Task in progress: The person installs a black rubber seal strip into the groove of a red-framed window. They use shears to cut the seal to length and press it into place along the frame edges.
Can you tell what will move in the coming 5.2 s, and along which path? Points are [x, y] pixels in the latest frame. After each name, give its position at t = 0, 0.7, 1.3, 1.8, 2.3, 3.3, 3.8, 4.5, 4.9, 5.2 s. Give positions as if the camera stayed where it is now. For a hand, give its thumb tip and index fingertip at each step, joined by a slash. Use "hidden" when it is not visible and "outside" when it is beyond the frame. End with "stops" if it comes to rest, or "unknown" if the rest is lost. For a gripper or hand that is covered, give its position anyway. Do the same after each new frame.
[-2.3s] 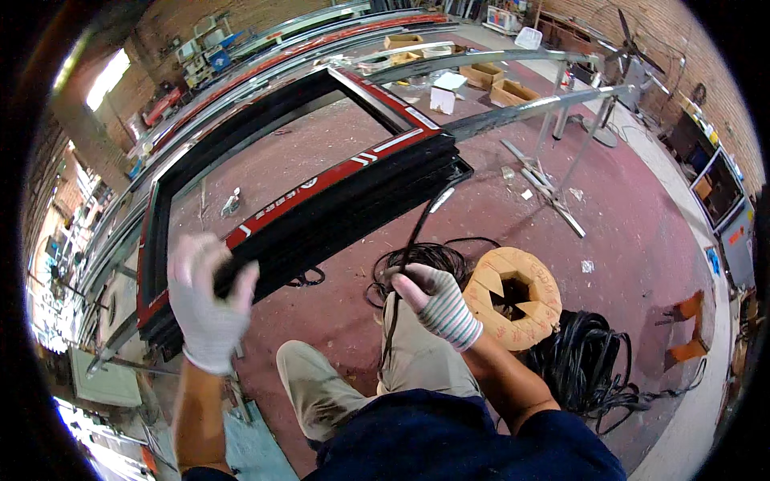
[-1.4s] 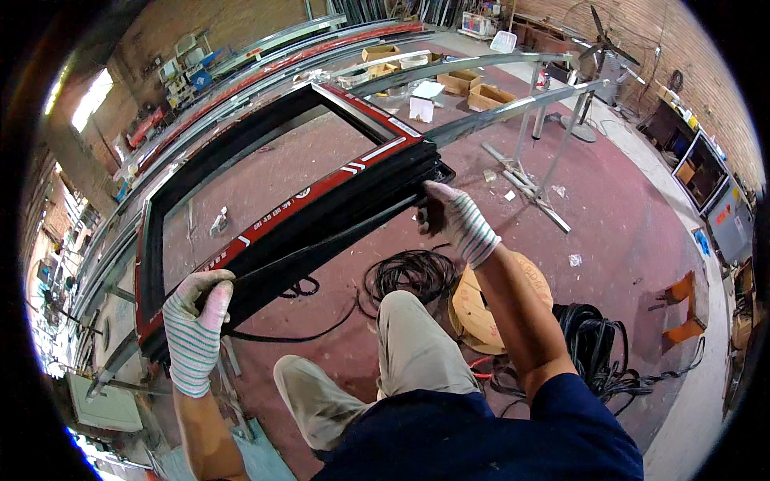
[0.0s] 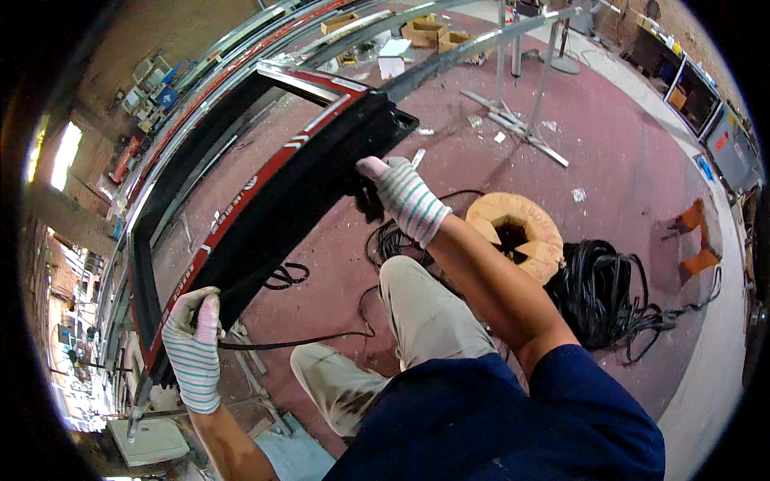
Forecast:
black rubber seal strip: [283, 250] [273, 247] [258, 281] [214, 337] [214, 353] [214, 352] [210, 352] [226, 324] [236, 312] [245, 304]
left hand: [209, 297]/[213, 294] [202, 296]/[205, 291] [215, 314]/[215, 304] [167, 397]/[157, 381] [185, 403]/[174, 390] [179, 393]/[174, 380] [173, 384]/[173, 370] [185, 387]/[178, 376] [184, 392]/[180, 380] [175, 389]/[178, 380]
right hand: [355, 159]/[357, 186] [332, 177]/[331, 208] [322, 186]/[320, 207] [347, 169]/[339, 178] [366, 153]/[357, 160] [326, 186]/[327, 194] [311, 217]/[309, 219] [274, 254]/[278, 266] [349, 167]/[346, 181] [377, 144]/[368, 161]

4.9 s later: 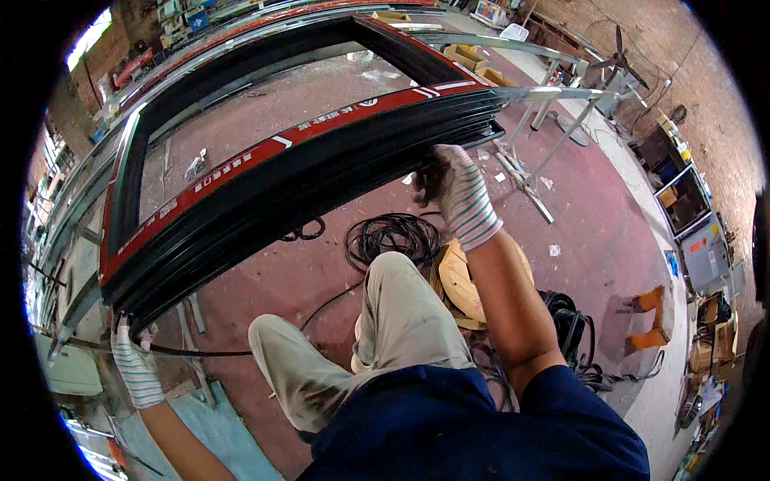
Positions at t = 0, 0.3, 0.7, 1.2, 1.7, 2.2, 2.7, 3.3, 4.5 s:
black rubber seal strip: [241, 247] [257, 240] [265, 238] [226, 266] [203, 281] [205, 283] [288, 239] [230, 303] [209, 319]
left hand: [127, 327]/[126, 311] [117, 321]/[123, 310] [124, 332]/[117, 320] [120, 318]/[124, 312] [129, 320]/[131, 303] [147, 301]/[151, 285] [195, 286]/[186, 257] [189, 343]/[172, 303] [190, 331]/[186, 321]
right hand: [437, 144]/[422, 156] [461, 138]/[443, 148] [497, 128]/[479, 136] [380, 174]/[364, 185] [340, 190]/[326, 201] [361, 195]/[349, 182] [433, 160]/[429, 141] [379, 178]/[367, 185] [308, 228]/[300, 238]

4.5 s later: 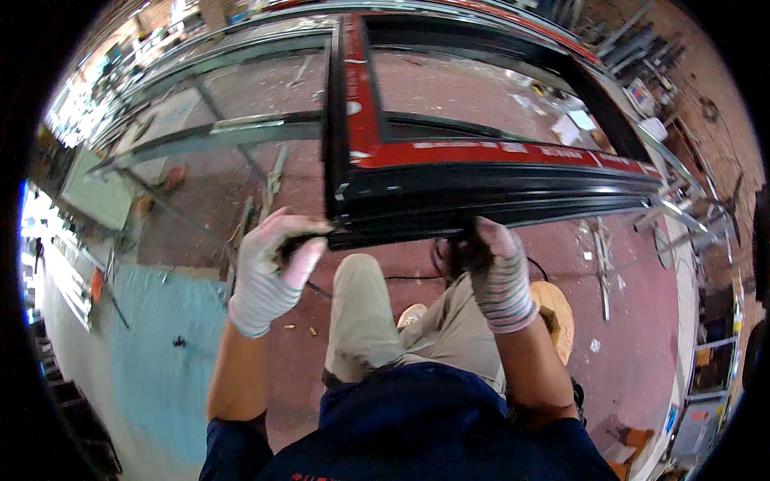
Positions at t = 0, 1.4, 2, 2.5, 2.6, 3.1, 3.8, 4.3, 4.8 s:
black rubber seal strip: [343, 240] [338, 247] [331, 247] [331, 293] [317, 289] [256, 270] [330, 257] [329, 285] [365, 298]
red-handled shears: [485, 375] [485, 375] [485, 375] [485, 375] [485, 375] [485, 375] [479, 367] [510, 359] [576, 322]
left hand: [317, 240]/[320, 229] [334, 259]/[328, 241] [326, 259]/[327, 238] [300, 241]/[283, 215] [282, 231]/[261, 209] [185, 198]/[180, 179] [262, 215]/[243, 193] [244, 208]/[231, 195] [328, 236]/[309, 202]
right hand: [485, 217]/[464, 219] [396, 226]/[381, 235] [474, 216]/[453, 217] [509, 320]/[508, 323] [498, 358]/[499, 361] [478, 387]/[479, 390] [458, 385]/[460, 378] [495, 368]/[497, 366] [559, 334]/[550, 344]

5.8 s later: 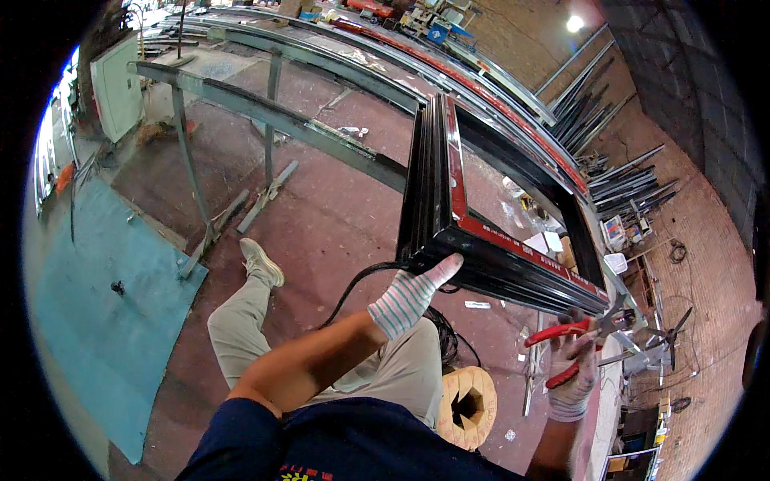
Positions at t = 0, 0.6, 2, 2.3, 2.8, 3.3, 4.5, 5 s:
black rubber seal strip: [373, 268] [355, 286] [346, 291] [346, 294] [342, 298] [340, 292] [333, 299] [338, 294]
red-handled shears: [580, 337] [517, 164] [397, 244] [395, 246] [400, 247] [404, 242] [407, 242] [403, 228]
left hand: [456, 261]/[460, 252] [393, 310]/[399, 295] [374, 292]/[367, 283] [373, 295]/[366, 285] [376, 295]/[367, 286] [375, 294]/[365, 278] [376, 292]/[364, 284] [377, 293]/[369, 279]
right hand: [597, 345]/[588, 321] [525, 189]/[514, 152] [404, 205]/[389, 213] [402, 207]/[385, 214] [407, 203]/[384, 213] [411, 204]/[388, 216] [398, 203]/[384, 209] [387, 191]/[383, 185]

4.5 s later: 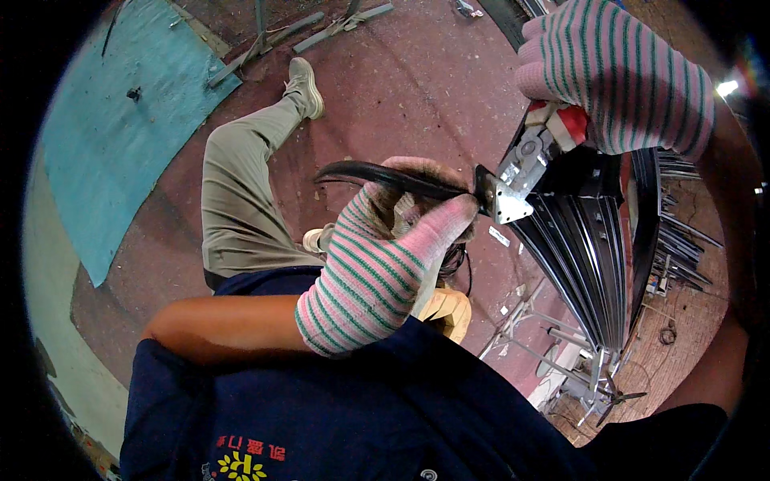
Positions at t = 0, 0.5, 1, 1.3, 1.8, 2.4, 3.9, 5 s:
red and black window frame: [590, 216] [590, 216] [590, 216] [590, 216] [636, 206] [580, 202] [572, 191] [556, 196]
black rubber seal strip: [391, 178] [400, 173] [395, 165] [384, 148] [408, 178] [381, 167] hidden [357, 192]
red-handled shears: [529, 154] [547, 136] [540, 41] outside [554, 366] hidden [494, 204] [463, 288]
left hand: [465, 205]/[453, 180] [465, 205]/[464, 177] [462, 201]/[454, 181] [488, 212]/[478, 164] [492, 195]/[503, 190] [465, 194]/[474, 206] [401, 210]/[408, 162] [404, 246]/[429, 238]
right hand: [567, 101]/[541, 94] [560, 74]/[557, 63] [595, 60]/[585, 40] [629, 61]/[625, 16] [539, 372]/[539, 355] [455, 217]/[454, 211] [465, 206]/[463, 200] [464, 285]/[460, 272]

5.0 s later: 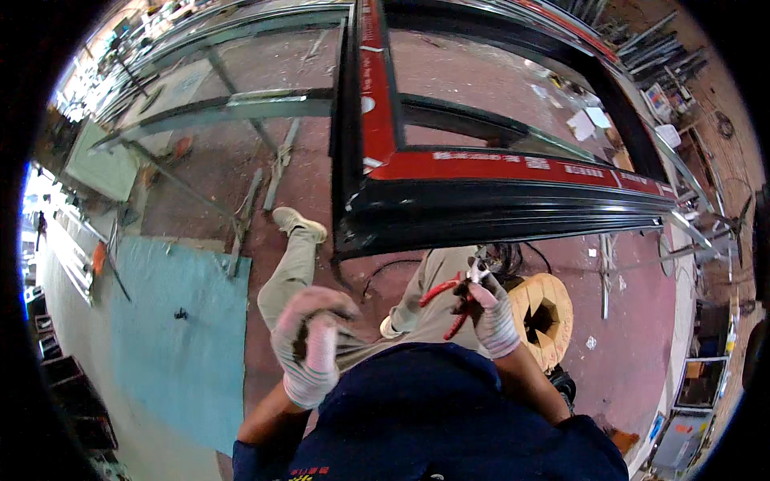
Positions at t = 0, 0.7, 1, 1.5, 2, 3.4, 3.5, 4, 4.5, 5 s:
red and black window frame: [493, 132] [493, 132] [493, 132] [493, 132] [493, 132] [478, 121] [480, 119] [536, 163] [563, 179] [552, 178]
black rubber seal strip: [343, 277] [343, 277] [343, 277] [343, 277] [343, 277] [329, 243] [329, 245] [433, 296] [506, 284] [503, 283]
red-handled shears: [463, 289] [513, 308] [498, 331] [516, 327] [532, 335] stops
left hand: [324, 310]/[338, 294] [307, 296]/[303, 284] [297, 327]/[283, 312] [296, 326]/[284, 309] [279, 280]/[288, 261] [318, 264]/[314, 229] [306, 267]/[300, 228] [377, 286]/[391, 247] [526, 293]/[540, 247] [512, 278]/[520, 261]
right hand: [473, 282]/[466, 274] [510, 303]/[516, 295] [495, 336]/[498, 333] [501, 334]/[516, 327] [503, 278]/[499, 276] [384, 231]/[365, 246] [388, 235]/[369, 247] [554, 318]/[523, 287] [561, 335]/[529, 326] [555, 321]/[529, 315]

